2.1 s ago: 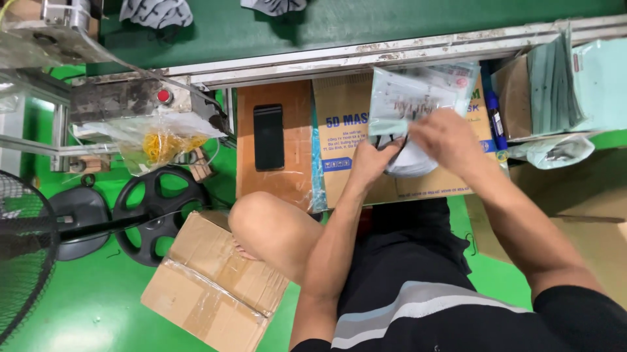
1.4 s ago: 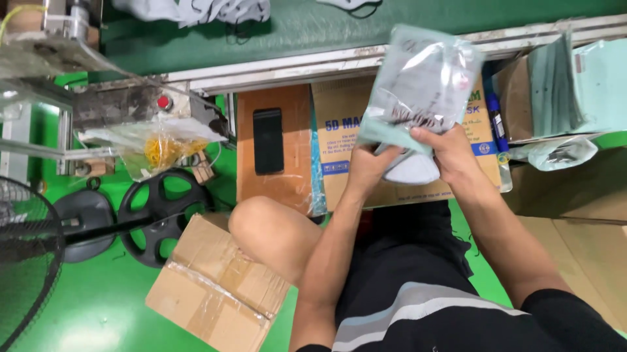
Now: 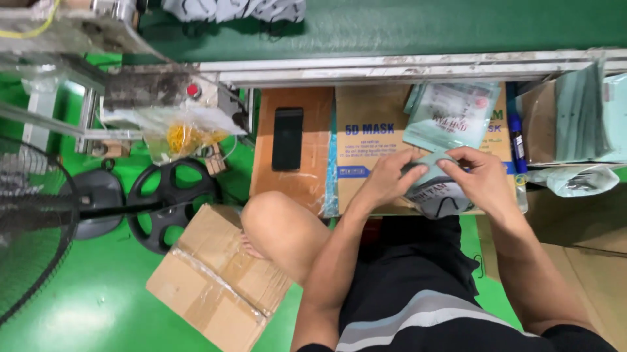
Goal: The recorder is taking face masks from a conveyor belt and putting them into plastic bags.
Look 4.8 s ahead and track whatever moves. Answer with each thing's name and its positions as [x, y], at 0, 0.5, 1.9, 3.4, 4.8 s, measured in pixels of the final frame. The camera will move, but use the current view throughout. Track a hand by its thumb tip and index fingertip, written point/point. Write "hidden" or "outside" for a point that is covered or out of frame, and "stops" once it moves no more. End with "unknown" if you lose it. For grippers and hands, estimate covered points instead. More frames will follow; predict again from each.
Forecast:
clear and teal plastic bag: [438, 183] [439, 180] [429, 150] hidden hidden
stack of grey face masks: [439, 197] [440, 193] [425, 160] hidden hidden
stack of grey face masks: [261, 10] [261, 10] [261, 10] outside [402, 147]
left hand: [425, 171]/[423, 157] [422, 165]/[420, 155] [414, 134]/[415, 130] [325, 14]/[324, 6] [390, 163]/[384, 137]
right hand: [442, 164]/[444, 158] [440, 161]/[441, 155] [442, 136]/[442, 130] [397, 161]/[399, 149] [398, 182]/[427, 119]

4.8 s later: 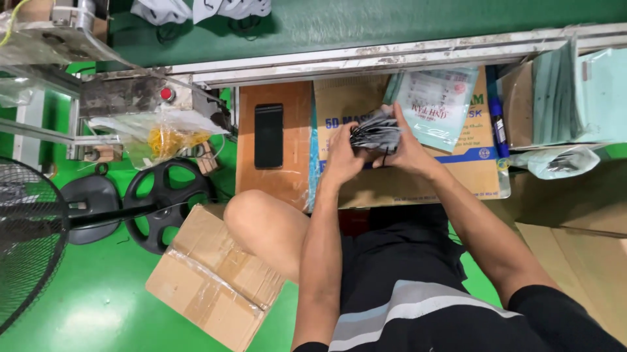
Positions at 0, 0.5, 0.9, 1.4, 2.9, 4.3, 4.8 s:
clear and teal plastic bag: [435, 104] [429, 97] [430, 102] [413, 101] [409, 152] [416, 163] [413, 115]
stack of grey face masks: [376, 132] [367, 115] [402, 138] [401, 141] [407, 155] [419, 175] [417, 120]
left hand: [366, 149]/[357, 123] [355, 126]/[353, 121] [387, 142]/[390, 135] [385, 145]/[382, 136] [387, 157]/[381, 144] [384, 154]/[381, 150] [323, 126]/[319, 136]
right hand: [375, 167]/[399, 101] [426, 137]/[422, 125] [417, 128]/[421, 119] [421, 130]/[443, 113] [413, 165]/[423, 146] [411, 145]/[413, 138] [464, 87]/[465, 90]

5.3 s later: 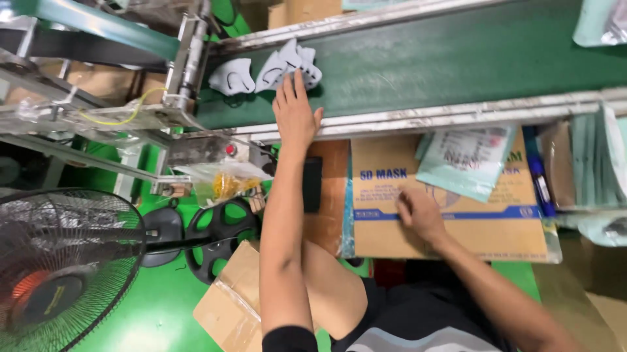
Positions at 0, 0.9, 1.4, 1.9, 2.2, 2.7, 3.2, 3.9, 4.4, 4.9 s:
clear and teal plastic bag: [468, 158] [468, 158] [468, 158] [468, 158] [468, 158] [468, 158] [468, 158] [462, 160] [406, 175] [379, 165]
stack of grey face masks: [289, 66] [399, 181] [397, 196] [395, 196] [396, 188] [409, 193] [388, 177] [397, 186] [404, 217] [388, 210]
left hand: [321, 110]/[297, 72] [393, 200]/[408, 178] [395, 218]/[365, 173] [388, 211]/[377, 175] [385, 206]/[366, 172] [401, 218]/[391, 186] [377, 189]/[373, 181] [381, 191]/[383, 183] [389, 211]/[386, 207] [374, 218]/[371, 205]
right hand: [405, 198]/[407, 184] [404, 207]/[440, 181] [408, 212]/[417, 167] [393, 215]/[415, 161] [404, 194]/[406, 176] [413, 201]/[410, 182] [446, 197]/[448, 185] [452, 195]/[451, 190] [418, 181]/[421, 177] [400, 200]/[409, 179]

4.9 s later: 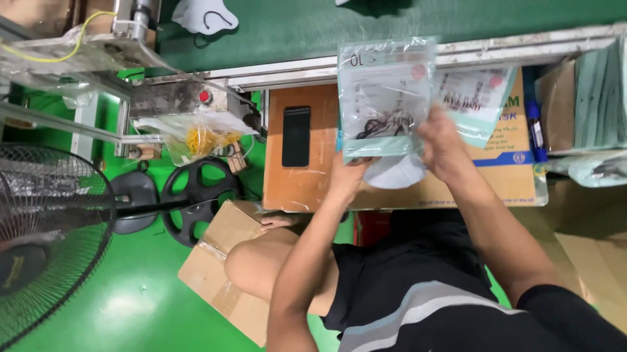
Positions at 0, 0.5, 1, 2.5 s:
clear and teal plastic bag: [386, 98] [398, 97] [381, 125] [362, 161]
stack of grey face masks: [392, 149] [393, 119] [393, 127] [371, 170]
left hand: [377, 157]/[373, 145] [367, 147]/[368, 146] [353, 130]/[353, 121] [350, 151]/[349, 142]
right hand: [410, 133]/[418, 111] [386, 139]/[387, 127] [371, 191]/[367, 178] [376, 146]/[373, 141]

